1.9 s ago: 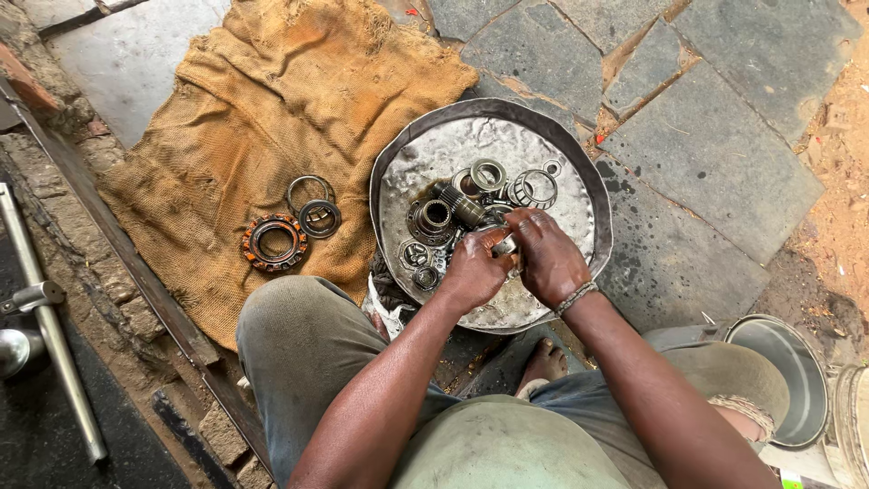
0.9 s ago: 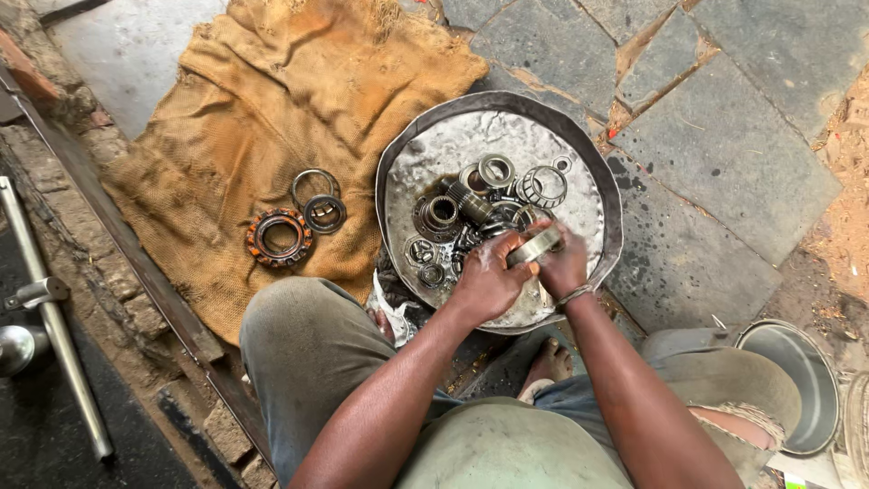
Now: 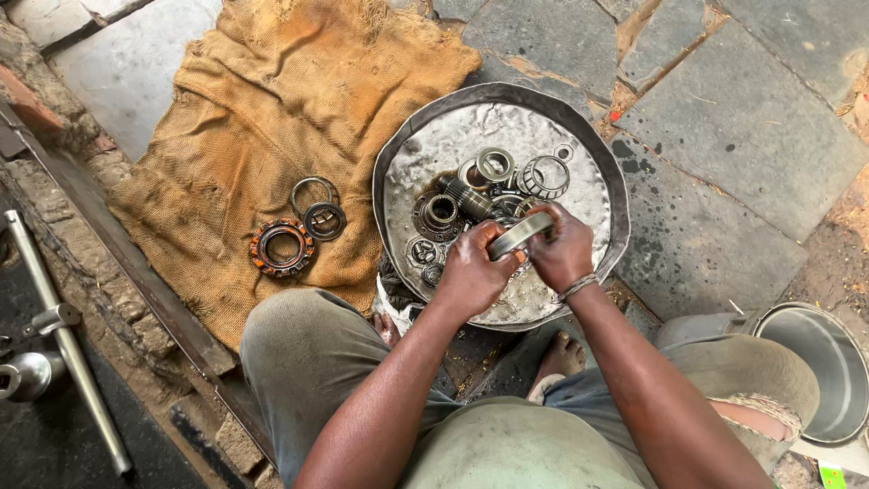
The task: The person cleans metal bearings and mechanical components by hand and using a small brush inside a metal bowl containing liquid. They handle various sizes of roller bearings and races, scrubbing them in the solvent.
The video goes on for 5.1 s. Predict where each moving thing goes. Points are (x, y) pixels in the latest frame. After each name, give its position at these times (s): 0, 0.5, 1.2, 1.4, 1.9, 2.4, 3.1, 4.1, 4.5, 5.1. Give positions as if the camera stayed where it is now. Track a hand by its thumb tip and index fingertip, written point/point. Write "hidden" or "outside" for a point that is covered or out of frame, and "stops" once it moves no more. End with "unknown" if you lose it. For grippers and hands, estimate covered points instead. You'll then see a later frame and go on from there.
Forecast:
wide smooth steel bearing race: (520, 235) (505, 245) (512, 238) (519, 246) (517, 237) (492, 226) (484, 251) (493, 264) (357, 258) (292, 295)
left hand: (513, 258)/(502, 255) (514, 264)/(505, 263) (524, 245)/(510, 242) (510, 236)/(500, 246) (511, 224)/(503, 230) (464, 206)/(464, 225) (443, 230)/(462, 242) (447, 238)/(447, 239) (398, 204)/(390, 201) (384, 205)/(387, 206)
right hand: (539, 240)/(530, 221) (499, 244)/(499, 235) (516, 242)/(516, 242) (514, 240)/(514, 243) (516, 245)/(514, 244) (501, 257)/(492, 248) (511, 265)/(502, 264) (492, 260)/(497, 251) (375, 279)/(371, 266) (431, 278)/(430, 271)

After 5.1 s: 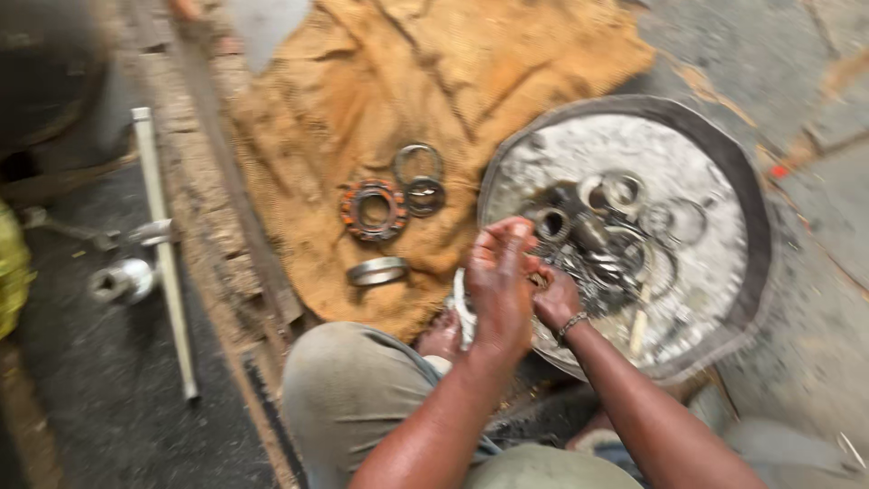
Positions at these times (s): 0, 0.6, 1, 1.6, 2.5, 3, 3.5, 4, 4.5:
large notched metal ring: (648, 268) (648, 268) (648, 268) (648, 268) (591, 295) (560, 310) (535, 302) (552, 293) (643, 296)
small dark oily rag: hidden (591, 343) hidden hidden hidden hidden hidden (649, 356) (649, 356)
left hand: (519, 231)/(520, 228) (536, 259)/(531, 260) (539, 275)/(530, 276) (541, 282)/(537, 287) (546, 281)/(544, 287) (556, 294)/(535, 297) (540, 270)/(529, 282) (551, 268)/(562, 264) (573, 266)/(629, 264)
right hand: (524, 285)/(525, 276) (578, 343)/(579, 341) (568, 330)/(575, 315) (555, 321)/(562, 307) (623, 349)/(624, 347) (561, 340)/(564, 332) (603, 358)/(606, 342) (550, 316)/(535, 292) (556, 332)/(559, 332)

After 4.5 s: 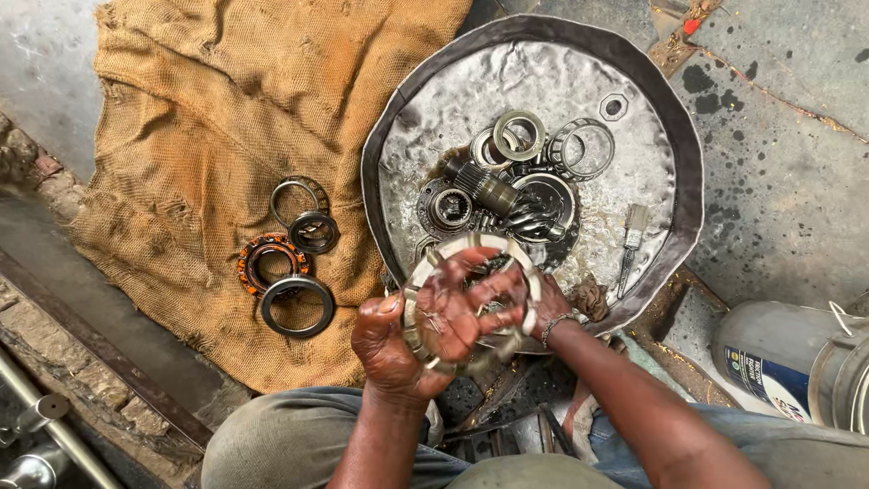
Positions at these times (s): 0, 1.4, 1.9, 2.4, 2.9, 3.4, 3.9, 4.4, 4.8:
large notched metal ring: (471, 304) (446, 276) (458, 261) (478, 239) (492, 250) (490, 250) (493, 242) (494, 251) (500, 252)
small cream toothbrush: hidden (541, 255) (552, 217) (476, 284) (492, 271) (483, 290) (469, 328) (473, 289) (523, 268)
left hand: (386, 299)/(467, 255) (386, 262)/(446, 224) (388, 256)/(452, 219) (425, 248)/(487, 233) (452, 245)/(502, 249) (444, 251)/(500, 255) (450, 241)/(512, 241) (443, 254)/(509, 257) (446, 256)/(514, 249)
right hand: (503, 297)/(508, 293) (557, 270)/(559, 256) (561, 244)/(556, 212) (511, 311)/(486, 272) (534, 312)/(510, 277) (528, 324)/(502, 296) (534, 351)/(490, 300) (533, 325)/(501, 286) (535, 342)/(508, 307)

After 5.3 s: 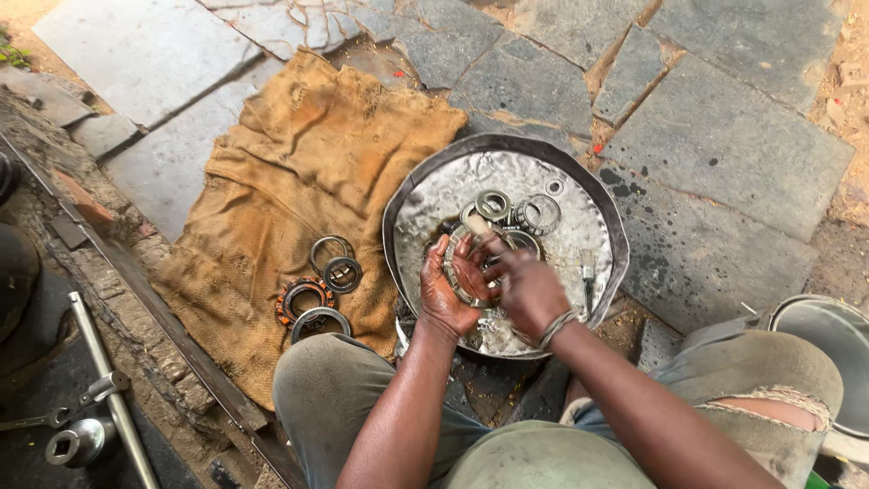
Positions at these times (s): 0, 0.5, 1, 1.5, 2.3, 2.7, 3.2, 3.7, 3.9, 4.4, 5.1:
large notched metal ring: (477, 268) (481, 273) (483, 274) (485, 275) (484, 270) (497, 271) (501, 287) (501, 275) (505, 280) (497, 273) (492, 270)
small cream toothbrush: (483, 232) (472, 251) (485, 243) (498, 227) (514, 238) (509, 222) (498, 234) (518, 230) (510, 255) (489, 256) (501, 235)
left hand: (440, 239)/(479, 230) (436, 233)/(487, 228) (453, 243)/(481, 219) (453, 246)/(484, 230) (446, 236)/(480, 215) (443, 232)/(503, 227) (461, 243)/(507, 239) (497, 279)/(495, 236) (500, 288)/(498, 237) (495, 281)/(491, 231) (491, 282)/(488, 228)
right hand: (508, 277)/(492, 260) (503, 292)/(486, 269) (504, 292)/(487, 264) (502, 273)/(496, 247) (515, 274)/(519, 239) (532, 257)/(516, 221) (525, 267)/(507, 234) (536, 267)/(529, 262) (533, 289)/(523, 273) (531, 300)/(510, 284) (528, 285)/(508, 260)

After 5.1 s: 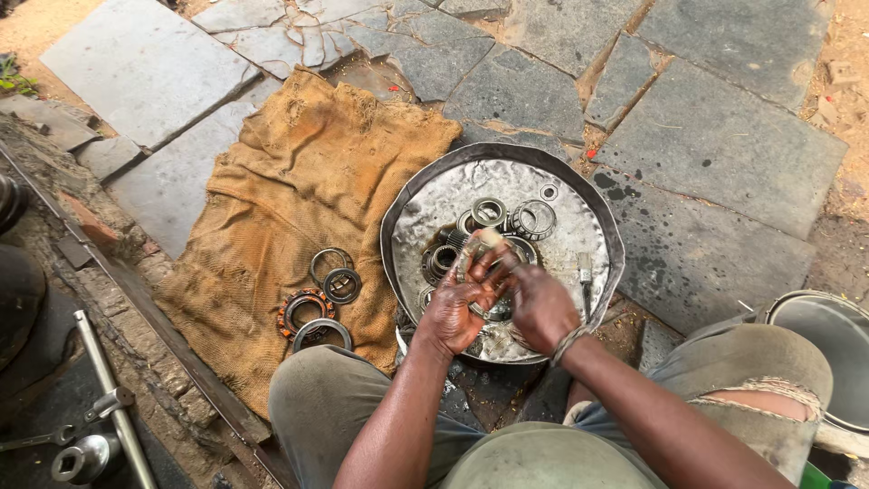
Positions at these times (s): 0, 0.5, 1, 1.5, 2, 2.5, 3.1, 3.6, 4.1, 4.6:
large notched metal ring: (486, 277) (486, 275) (485, 274) (487, 274) (487, 273) (512, 280) (501, 274) (493, 280) (505, 285) (494, 278)
small cream toothbrush: (496, 243) (491, 246) (502, 242) (498, 248) (496, 246) (543, 231) (486, 260) (471, 272) (509, 248) (506, 243)
left hand: (485, 289)/(482, 236) (488, 288)/(480, 238) (486, 287)/(475, 237) (488, 282)/(479, 238) (489, 281)/(480, 235) (486, 283)/(484, 239) (491, 288)/(486, 246) (485, 290)/(486, 248) (497, 297)/(495, 251) (489, 295)/(484, 247)
right hand: (524, 292)/(503, 267) (512, 289)/(501, 263) (522, 287)/(509, 258) (529, 290)/(513, 267) (525, 287)/(510, 248) (537, 264)/(529, 267) (532, 296)/(521, 289) (524, 297)/(505, 286) (536, 292)/(518, 287) (527, 293)/(508, 265)

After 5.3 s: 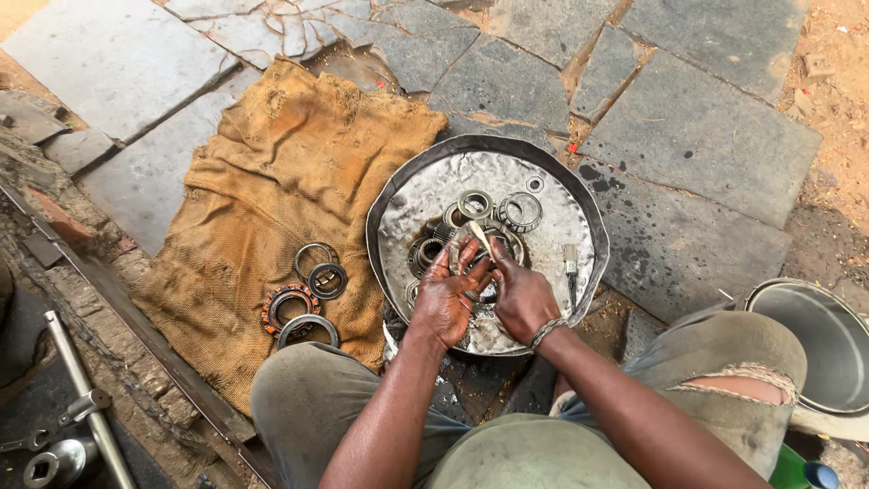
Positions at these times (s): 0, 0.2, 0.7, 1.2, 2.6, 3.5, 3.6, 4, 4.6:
large notched metal ring: (478, 265) (478, 264) (478, 266) (480, 267) (456, 274) (453, 270) (454, 267) (452, 268) (447, 260)
small cream toothbrush: (483, 240) (480, 238) (497, 237) (499, 231) (463, 247) (452, 250) (443, 255) (455, 249) (454, 235)
left hand: (474, 281)/(466, 236) (472, 278)/(464, 232) (474, 282)/(464, 238) (476, 283)/(469, 238) (433, 246)/(447, 252) (428, 246)/(441, 253) (427, 247)/(439, 254) (427, 247)/(439, 253) (421, 242)/(437, 246)
right hand: (505, 278)/(494, 241) (502, 273)/(500, 243) (510, 266)/(508, 240) (507, 263)/(508, 233) (501, 293)/(488, 274) (483, 293)/(466, 258) (485, 293)/(470, 265) (490, 290)/(473, 260) (483, 279)/(470, 245)

